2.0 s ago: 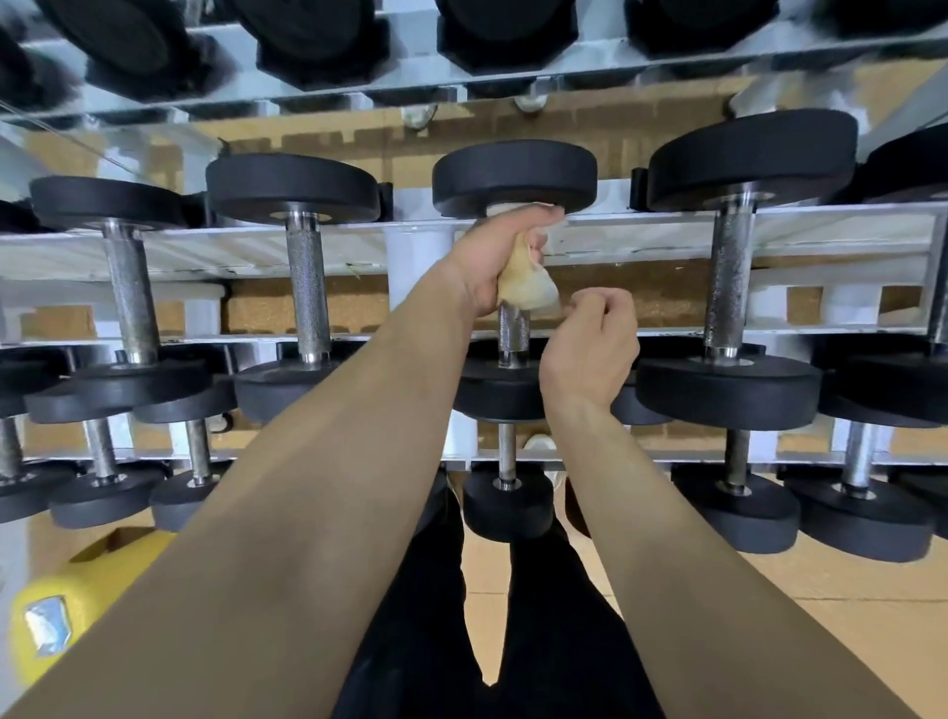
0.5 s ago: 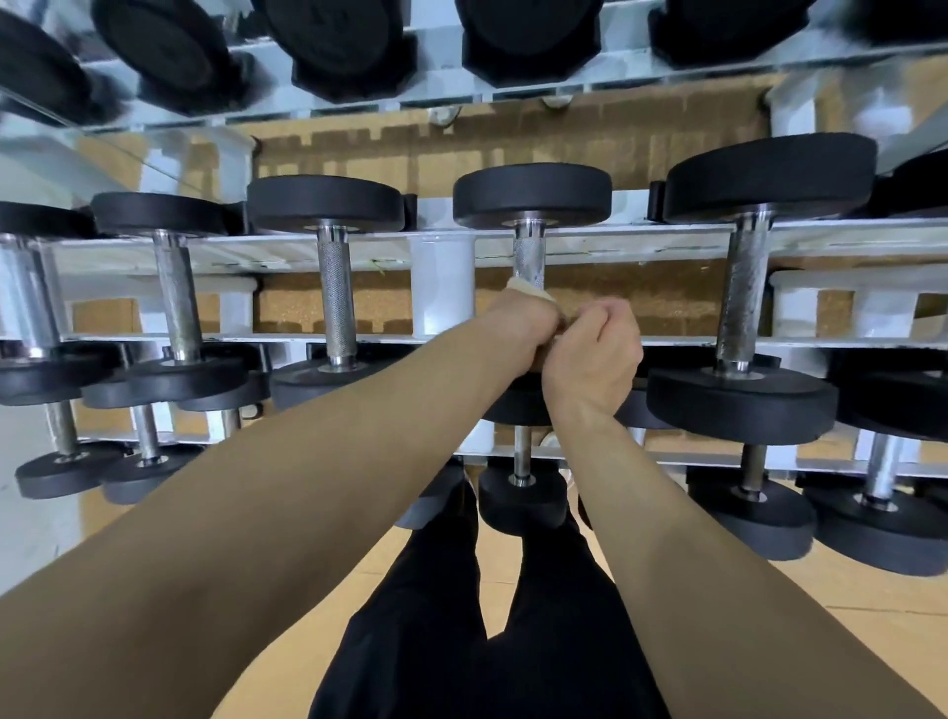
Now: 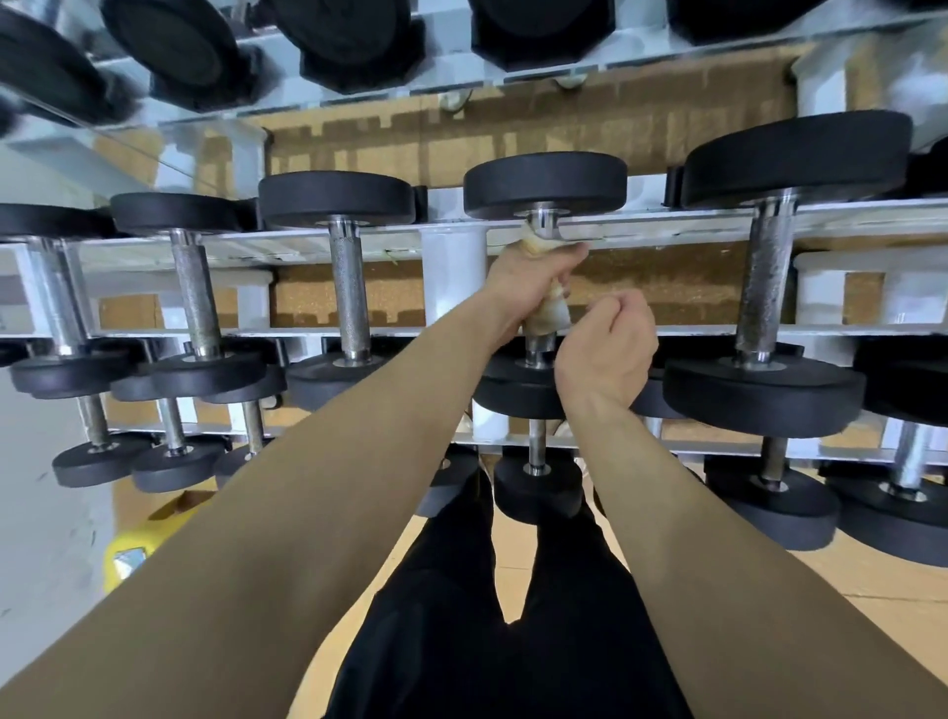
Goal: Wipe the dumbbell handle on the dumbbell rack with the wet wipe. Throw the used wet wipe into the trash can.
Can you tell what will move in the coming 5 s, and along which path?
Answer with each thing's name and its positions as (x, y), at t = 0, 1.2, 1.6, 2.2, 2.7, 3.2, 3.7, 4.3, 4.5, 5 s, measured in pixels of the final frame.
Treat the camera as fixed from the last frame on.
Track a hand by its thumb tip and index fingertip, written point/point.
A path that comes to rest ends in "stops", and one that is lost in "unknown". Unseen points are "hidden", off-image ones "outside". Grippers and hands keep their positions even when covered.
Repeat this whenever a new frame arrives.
yellow-stained wet wipe: (547, 289) (533, 313) (534, 352) (602, 490) outside outside outside outside outside outside
left hand: (585, 256)/(566, 275) (545, 352)/(551, 361) (547, 369)/(535, 394) (613, 499)/(623, 462) outside outside outside outside outside outside
right hand: (620, 304)/(595, 305) (614, 294)/(592, 314) (599, 316)/(586, 308) (672, 512)/(673, 543) outside outside outside outside outside outside

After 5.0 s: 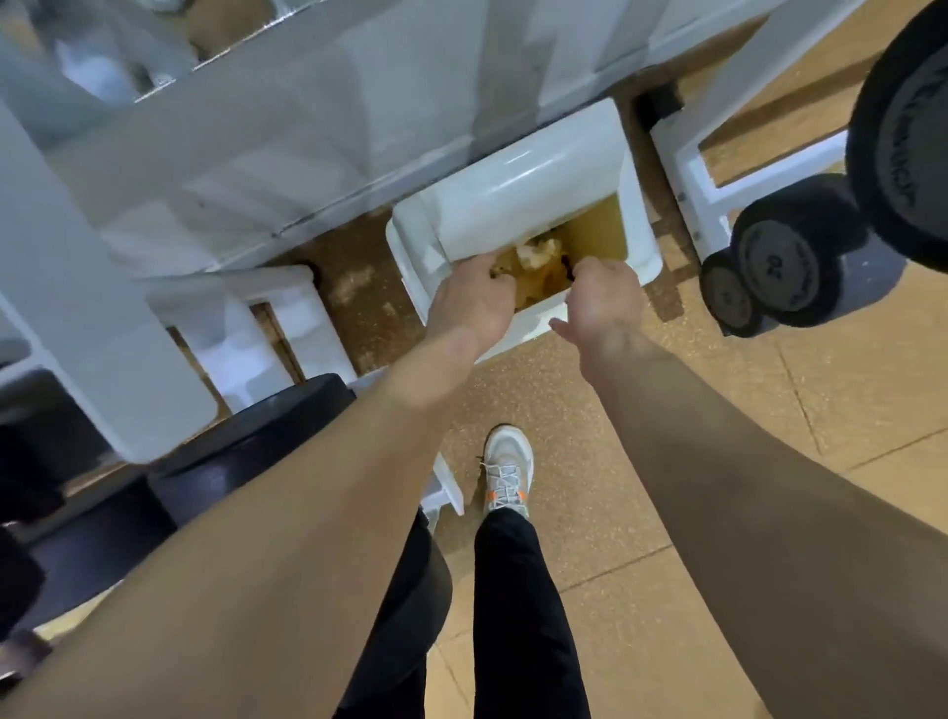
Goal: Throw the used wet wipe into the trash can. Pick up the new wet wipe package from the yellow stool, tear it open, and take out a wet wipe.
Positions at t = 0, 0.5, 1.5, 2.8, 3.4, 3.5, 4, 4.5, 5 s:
white trash can swing lid: (521, 193) (515, 230) hidden hidden hidden hidden hidden hidden hidden
left hand: (499, 275)/(515, 259) (422, 478)/(442, 490) unknown
right hand: (581, 276)/(569, 272) (511, 420)/(516, 384) unknown

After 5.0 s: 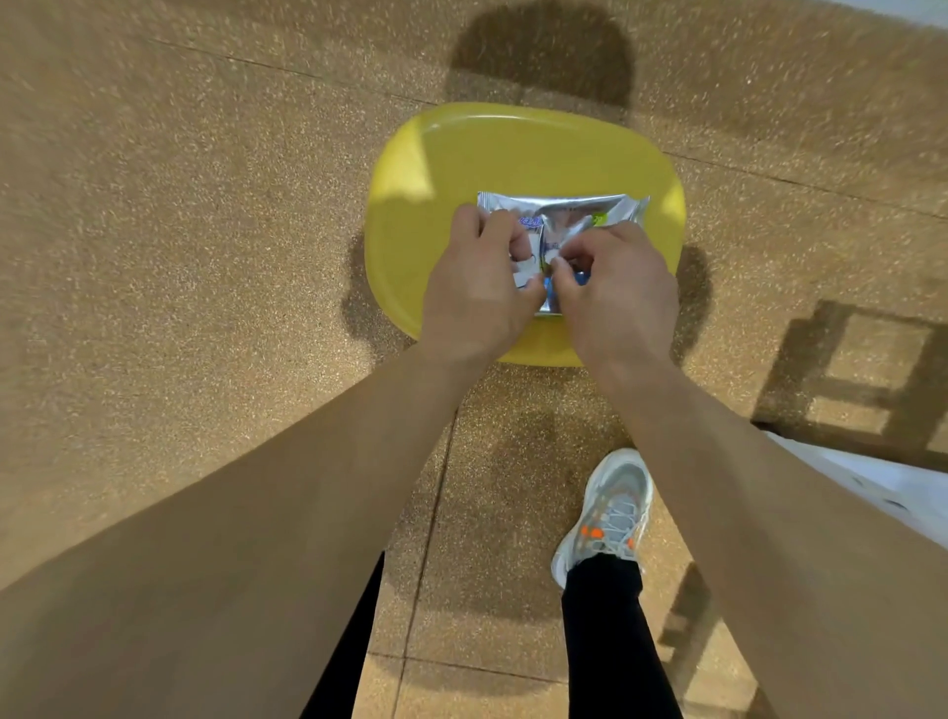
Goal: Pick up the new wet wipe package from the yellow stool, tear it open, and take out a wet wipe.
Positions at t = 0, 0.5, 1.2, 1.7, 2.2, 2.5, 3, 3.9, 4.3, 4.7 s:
white wet wipe: hidden hidden hidden hidden hidden (555, 230) (584, 222) (694, 231) (717, 245) (700, 305)
left hand: (534, 280)/(518, 254) (534, 283)/(518, 262) (545, 299)/(528, 203) (549, 298)/(538, 220) (550, 295)/(533, 234) (553, 282)/(520, 234) (554, 282)/(533, 219) (670, 235)/(669, 243) (693, 259)/(687, 272) (568, 289)/(577, 275)
right hand: (561, 253)/(562, 255) (576, 295)/(571, 268) (602, 287)/(590, 263) (588, 314)/(581, 254) (577, 267)/(585, 255) (568, 244)/(577, 246) (611, 228)/(616, 241) (701, 240)/(686, 246) (775, 200)/(717, 249) (709, 323)/(705, 298)

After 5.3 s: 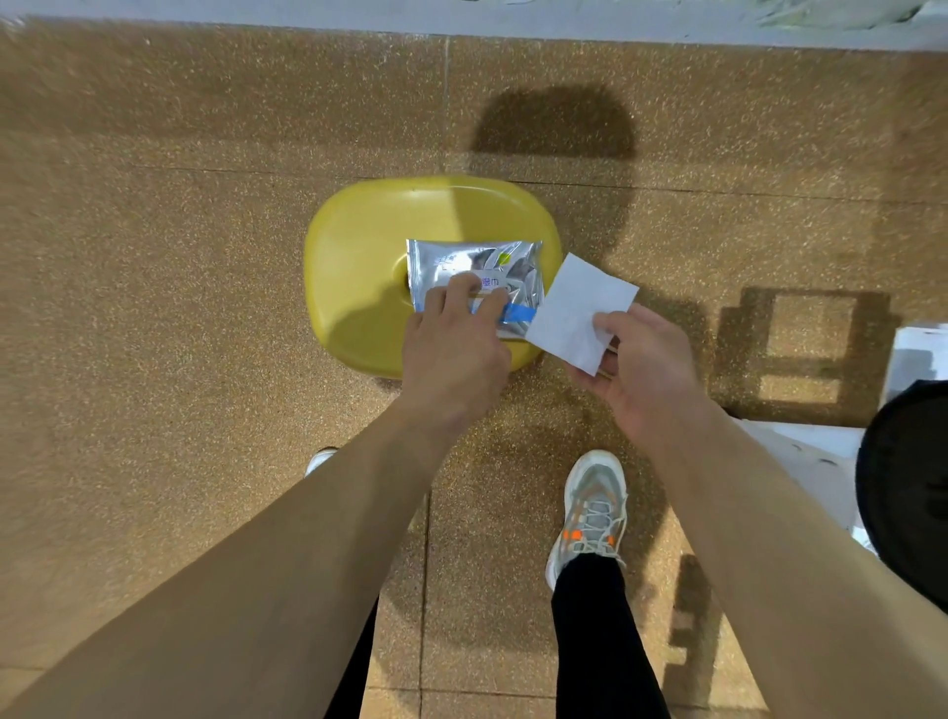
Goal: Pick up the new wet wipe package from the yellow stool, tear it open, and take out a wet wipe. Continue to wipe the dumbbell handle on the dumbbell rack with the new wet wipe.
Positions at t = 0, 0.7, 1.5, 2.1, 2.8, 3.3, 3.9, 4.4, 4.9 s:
silver and blue wet wipe package: (477, 286) (450, 263) (450, 263) (450, 263) (450, 263) hidden hidden hidden hidden
white wet wipe: (581, 313) (603, 229) hidden hidden hidden hidden hidden hidden hidden
left hand: (493, 336)/(501, 291) (603, 219)/(610, 214) unknown
right hand: (594, 321)/(590, 301) (694, 225)/(735, 226) unknown

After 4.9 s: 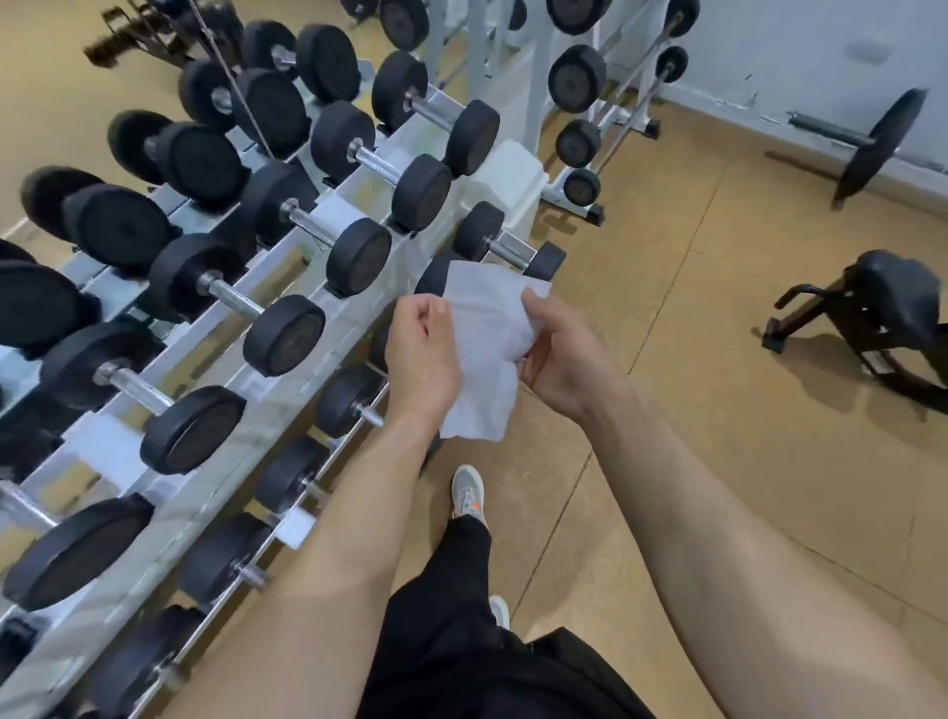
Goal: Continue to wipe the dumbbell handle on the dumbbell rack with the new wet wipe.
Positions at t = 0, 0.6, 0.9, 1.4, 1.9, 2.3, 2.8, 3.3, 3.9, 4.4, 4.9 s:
white wet wipe: (483, 344) (467, 174) (481, 160) (493, 124) (398, 146) (286, 206) (221, 272) (227, 293) (234, 307) stops
left hand: (434, 299)/(446, 310) (419, 156)/(431, 164) (444, 140)/(453, 151) (489, 119)/(488, 137) (372, 139)/(361, 150) (236, 219)/(232, 230) (181, 279)/(178, 290) (193, 313)/(176, 324) (197, 316)/(206, 311) (195, 316)/(208, 317) (192, 311)/(210, 313)
right hand: (523, 299)/(497, 298) (493, 154)/(484, 144) (488, 126)/(471, 130) (485, 89)/(475, 75) (400, 108)/(391, 133) (301, 179)/(259, 162) (243, 254)/(217, 252) (259, 265)/(243, 260) (204, 303)/(204, 302) (237, 326)/(242, 327) (217, 314)/(223, 320)

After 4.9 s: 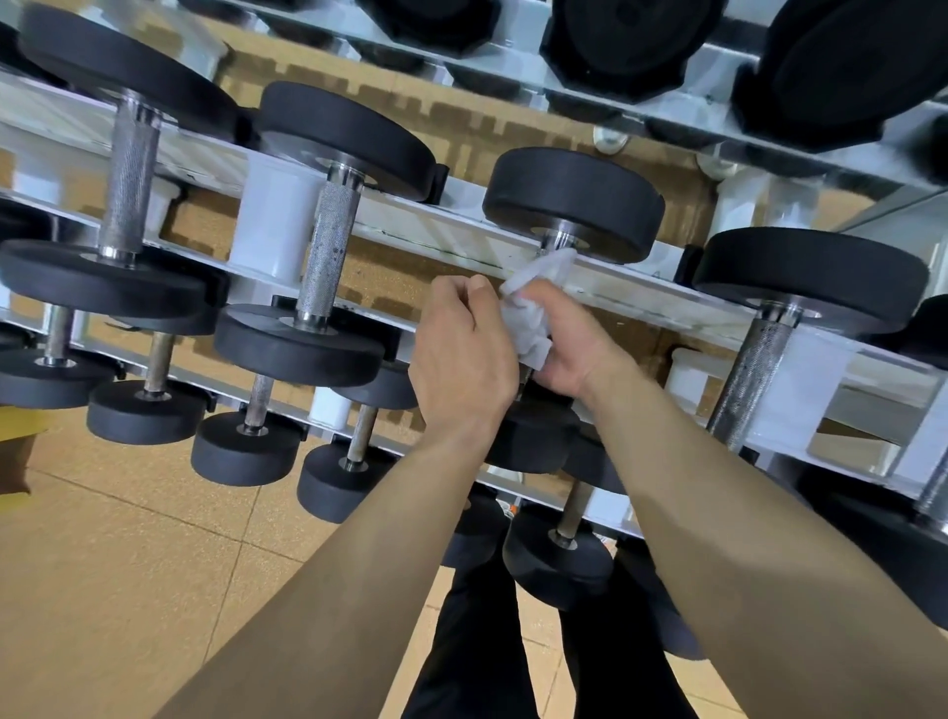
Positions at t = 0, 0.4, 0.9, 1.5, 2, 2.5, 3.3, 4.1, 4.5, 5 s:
white wet wipe: (532, 304) (575, 337) (534, 312) (559, 289) (548, 302) (539, 307) (549, 319) (538, 310) (532, 301) (515, 327)
left hand: (470, 275)/(484, 297) (531, 305)/(524, 309) (473, 276)/(480, 270) (579, 282)/(553, 290) (608, 262)/(594, 271) (567, 360)/(538, 355) (511, 331)/(529, 329) (505, 273)/(514, 288) (500, 276)/(488, 295) (477, 308)/(461, 313)
right hand: (498, 287)/(493, 299) (541, 337)/(553, 311) (579, 330)/(574, 269) (599, 337)/(614, 320) (597, 350)/(593, 337) (601, 345)/(596, 337) (575, 328)/(582, 322) (591, 279)/(570, 284) (591, 272)/(576, 289) (577, 326)/(563, 326)

